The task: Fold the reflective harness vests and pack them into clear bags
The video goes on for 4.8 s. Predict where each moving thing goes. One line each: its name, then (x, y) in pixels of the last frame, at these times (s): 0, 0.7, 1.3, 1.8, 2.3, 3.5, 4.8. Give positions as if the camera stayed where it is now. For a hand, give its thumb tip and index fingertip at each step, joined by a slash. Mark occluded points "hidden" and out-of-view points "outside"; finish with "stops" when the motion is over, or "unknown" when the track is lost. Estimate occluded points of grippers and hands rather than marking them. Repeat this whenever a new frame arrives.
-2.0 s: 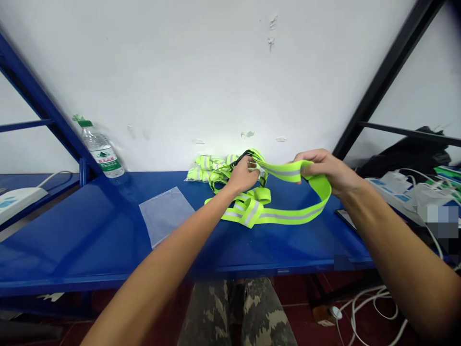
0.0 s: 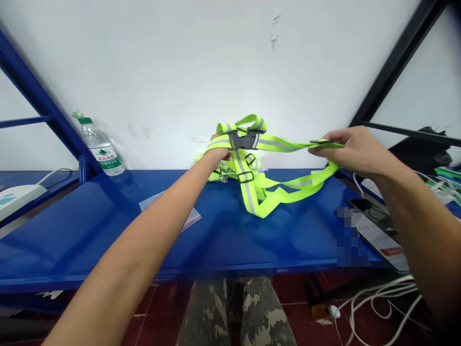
neon yellow reflective harness vest: (256, 168) (252, 168) (263, 155) (262, 158) (248, 166) (228, 182) (251, 188)
left hand: (236, 136)/(236, 140) (252, 111)/(265, 116) (217, 159)/(234, 158) (229, 150)/(232, 137) (208, 148)/(213, 135) (206, 134)/(217, 123) (228, 158)/(218, 153)
right hand: (311, 152)/(317, 154) (251, 195)/(256, 194) (312, 98)/(307, 104) (282, 125)/(287, 126) (303, 123)/(302, 128) (246, 189)/(252, 189) (240, 207)/(246, 212)

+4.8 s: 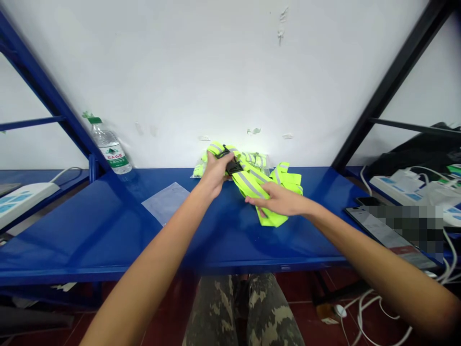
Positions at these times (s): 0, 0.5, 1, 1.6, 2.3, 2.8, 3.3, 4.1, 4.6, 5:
neon yellow reflective harness vest: (258, 185) (263, 175) (267, 199) (265, 199) (273, 200) (259, 172) (262, 185) (266, 195) stops
left hand: (234, 155)/(224, 151) (220, 166)/(216, 161) unknown
right hand: (247, 203)/(253, 208) (304, 172)/(303, 166) (254, 183)/(259, 183) (256, 185)/(261, 179) (261, 192)/(252, 177) (346, 135)/(350, 132) (360, 108)/(350, 127) (273, 135)/(270, 144) (289, 146)/(293, 143) (293, 169)/(288, 156)

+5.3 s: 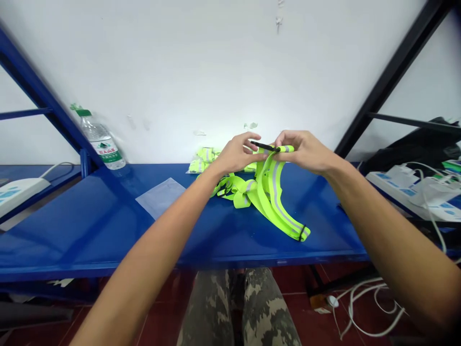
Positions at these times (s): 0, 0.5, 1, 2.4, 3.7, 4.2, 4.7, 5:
left hand: (265, 154)/(260, 140) (204, 189)/(217, 176) unknown
right hand: (270, 157)/(279, 150) (284, 145)/(293, 142) (298, 129)/(305, 132) (286, 172)/(279, 157) (283, 180)/(282, 172) (286, 176)/(288, 167) (284, 178)/(285, 172) (282, 179)/(284, 175)

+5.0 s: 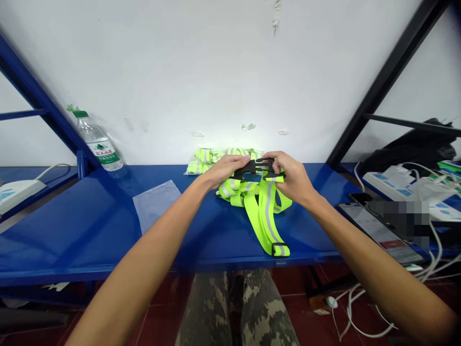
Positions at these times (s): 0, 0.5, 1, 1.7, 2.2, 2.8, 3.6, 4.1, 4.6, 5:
neon yellow reflective harness vest: (259, 199) (259, 199) (263, 199) (256, 173) (257, 172) (249, 172) (254, 166) (257, 163) (248, 185) (250, 194)
left hand: (254, 158)/(254, 169) (258, 160)/(254, 172) (258, 160)/(251, 169) (214, 148)/(216, 142) (204, 146)/(207, 137) (208, 125)/(207, 127) (205, 127)/(205, 118) unknown
right hand: (280, 181)/(281, 176) (274, 183)/(272, 176) (264, 164)/(271, 174) (305, 143)/(308, 141) (313, 129)/(321, 134) unknown

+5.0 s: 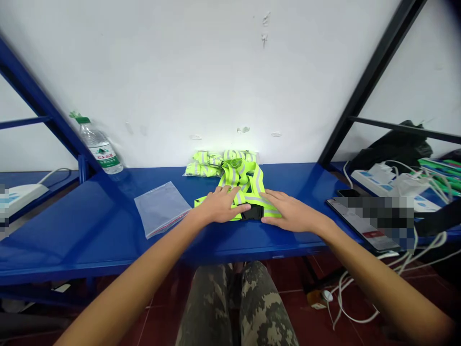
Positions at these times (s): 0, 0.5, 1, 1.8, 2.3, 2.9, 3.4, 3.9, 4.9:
neon yellow reflective harness vest: (245, 192) (244, 193) (242, 190) (244, 188) (253, 188) (250, 187) (245, 186) (252, 180) (242, 178)
left hand: (250, 209)/(241, 188) (240, 196)/(238, 182) (222, 209)/(212, 193) (225, 184)/(218, 172) (243, 171)/(238, 171) (243, 199)/(244, 188) (215, 174)/(222, 162) (240, 198)/(242, 187) (217, 130)/(222, 124)
right hand: (264, 220)/(260, 195) (251, 211)/(249, 200) (238, 212)/(236, 196) (231, 212)/(235, 190) (233, 206)/(238, 185) (243, 205)/(242, 192) (244, 198)/(247, 198) (264, 156)/(263, 160) (257, 162)/(259, 158)

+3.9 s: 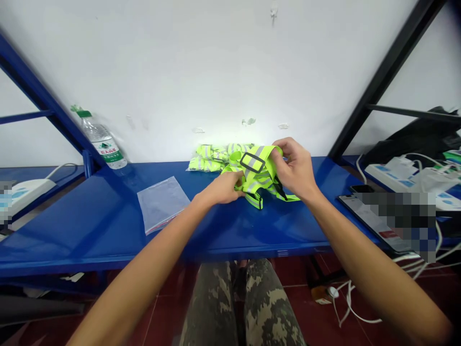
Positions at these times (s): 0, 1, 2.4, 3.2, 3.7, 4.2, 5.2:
neon yellow reflective harness vest: (258, 175) (247, 172) (256, 157) (251, 173) (259, 183) (260, 185) (264, 151)
left hand: (245, 194)/(247, 182) (221, 120)/(226, 114) (215, 112)/(212, 114) (244, 103)/(246, 92) (251, 172)/(255, 165) (242, 179)/(255, 164) (183, 111)/(167, 104)
right hand: (272, 149)/(271, 153) (263, 155)/(266, 151) unknown

